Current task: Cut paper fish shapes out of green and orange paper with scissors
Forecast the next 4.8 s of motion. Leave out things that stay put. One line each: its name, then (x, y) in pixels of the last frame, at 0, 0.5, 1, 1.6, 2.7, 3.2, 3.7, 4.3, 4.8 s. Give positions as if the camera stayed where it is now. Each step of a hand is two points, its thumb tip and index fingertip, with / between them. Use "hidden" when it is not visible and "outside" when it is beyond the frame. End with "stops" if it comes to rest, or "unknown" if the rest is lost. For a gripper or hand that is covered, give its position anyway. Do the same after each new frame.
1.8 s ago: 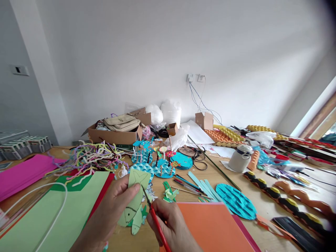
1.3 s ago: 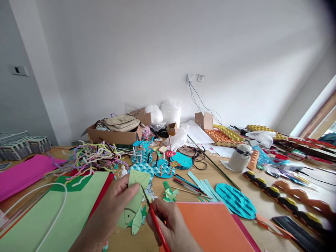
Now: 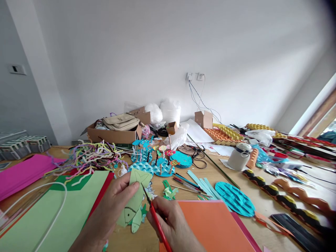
light green paper with large fish drawing: (133, 197) (131, 199) (144, 201) (153, 193) (150, 197) (152, 197) (154, 197) (154, 199) (154, 200)
red-handled scissors: (155, 216) (154, 216) (159, 222) (164, 226) (163, 229) (159, 225) (158, 224) (159, 225) (160, 228)
left hand: (140, 176)/(143, 172) (142, 179)/(145, 178) (147, 181)/(144, 183) (147, 182)/(143, 187) (145, 182)/(142, 191) (147, 184)/(147, 188) (146, 185)/(147, 191) (148, 182)/(141, 193) (148, 183)/(142, 194)
right hand: (146, 209)/(157, 222) (145, 211)/(154, 222) (145, 202)/(146, 219) (142, 200)/(142, 222) (143, 206)/(148, 226) (149, 205)/(148, 220) (147, 206)/(146, 218) (145, 205)/(150, 223) (143, 208)/(142, 216)

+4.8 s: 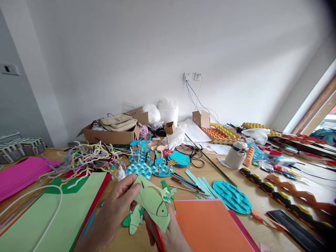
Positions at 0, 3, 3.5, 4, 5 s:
light green paper with large fish drawing: (151, 201) (150, 211) (151, 212) (152, 211) (161, 212)
red-handled scissors: (158, 229) hidden (158, 246) (157, 243) (193, 211)
left hand: (145, 184)/(139, 194) (144, 183)/(138, 197) (144, 185)/(140, 196) (147, 183)/(151, 188) (166, 192)/(166, 196)

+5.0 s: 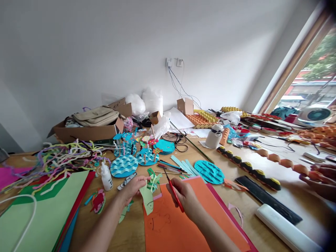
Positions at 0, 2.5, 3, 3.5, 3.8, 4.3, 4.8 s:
light green paper with large fish drawing: (147, 197) (92, 174) (95, 175) (98, 175) stops
red-handled scissors: (174, 190) (133, 194) (130, 201) (131, 201) (132, 201) (132, 201) (134, 199)
left hand: (151, 178)/(151, 182) (115, 164)/(119, 179) (114, 166)/(118, 168) (115, 167)/(119, 166) (117, 166)/(118, 165) (117, 167)/(116, 168) (118, 168)/(123, 171)
right hand: (167, 185)/(174, 194) (122, 188)/(127, 198) (120, 191)/(125, 204) (120, 191)/(129, 204) (122, 189)/(129, 204) (121, 191)/(131, 206) (122, 192)/(133, 205)

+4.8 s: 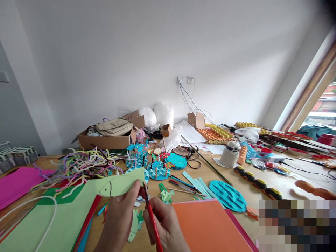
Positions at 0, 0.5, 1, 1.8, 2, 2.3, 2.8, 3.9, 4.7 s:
light green paper with large fish drawing: (120, 184) (122, 182) (123, 182) (124, 182) (124, 182) (124, 184) (124, 186) hidden (128, 184)
red-handled scissors: (152, 216) (153, 216) (156, 216) (156, 218) (156, 218) (157, 219) (157, 220) stops
left hand: (137, 180)/(140, 183) (139, 179)/(143, 182) (144, 182)/(142, 192) (144, 187)/(144, 199) (146, 188)/(144, 201) stops
right hand: (142, 205)/(149, 222) (144, 209)/(153, 222) (144, 208)/(153, 225) (144, 212)/(156, 227) (143, 213)/(157, 227) (144, 215)/(155, 229) (146, 216)/(155, 228) (148, 218)/(157, 229) (149, 217)/(161, 228)

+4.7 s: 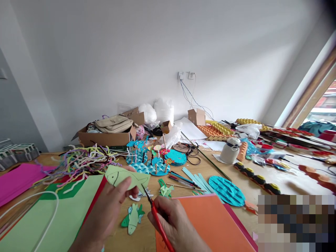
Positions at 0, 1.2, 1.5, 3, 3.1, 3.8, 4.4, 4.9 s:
light green paper with large fish drawing: (127, 179) (133, 193) (133, 195) (134, 206) (134, 207) (133, 213) stops
red-handled scissors: (156, 216) (166, 213) (168, 212) (165, 213) (167, 213) (179, 219) (181, 221) (181, 222)
left hand: (133, 175)/(134, 179) (143, 184)/(140, 189) (147, 184)/(144, 189) (146, 183)/(139, 194) unknown
right hand: (148, 211)/(159, 221) (155, 212)/(166, 221) (155, 215)/(166, 220) (155, 208)/(158, 220) (155, 211)/(161, 221) (171, 220)/(183, 225) (172, 225)/(186, 229) (172, 223)/(187, 230)

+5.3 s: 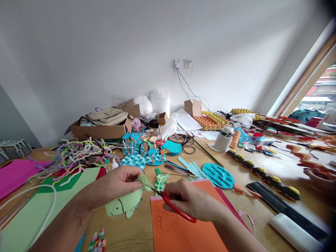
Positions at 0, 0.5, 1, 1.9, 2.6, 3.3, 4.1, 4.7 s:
light green paper with large fish drawing: (128, 199) (134, 196) (137, 195) (133, 197) (132, 199) (131, 198) (129, 199) (128, 196)
red-handled scissors: (172, 204) (166, 201) (160, 198) (155, 200) (155, 202) stops
left hand: (145, 185)/(141, 191) (149, 177)/(141, 183) (148, 173)/(143, 180) (142, 173)/(135, 182) (142, 174)/(137, 183) stops
right hand: (162, 203)/(174, 208) (151, 199)/(162, 205) (152, 193)/(154, 203) (141, 193)/(152, 204) (142, 197)/(152, 206) (141, 197)/(152, 207) (145, 198)/(152, 207) (144, 196)/(153, 207)

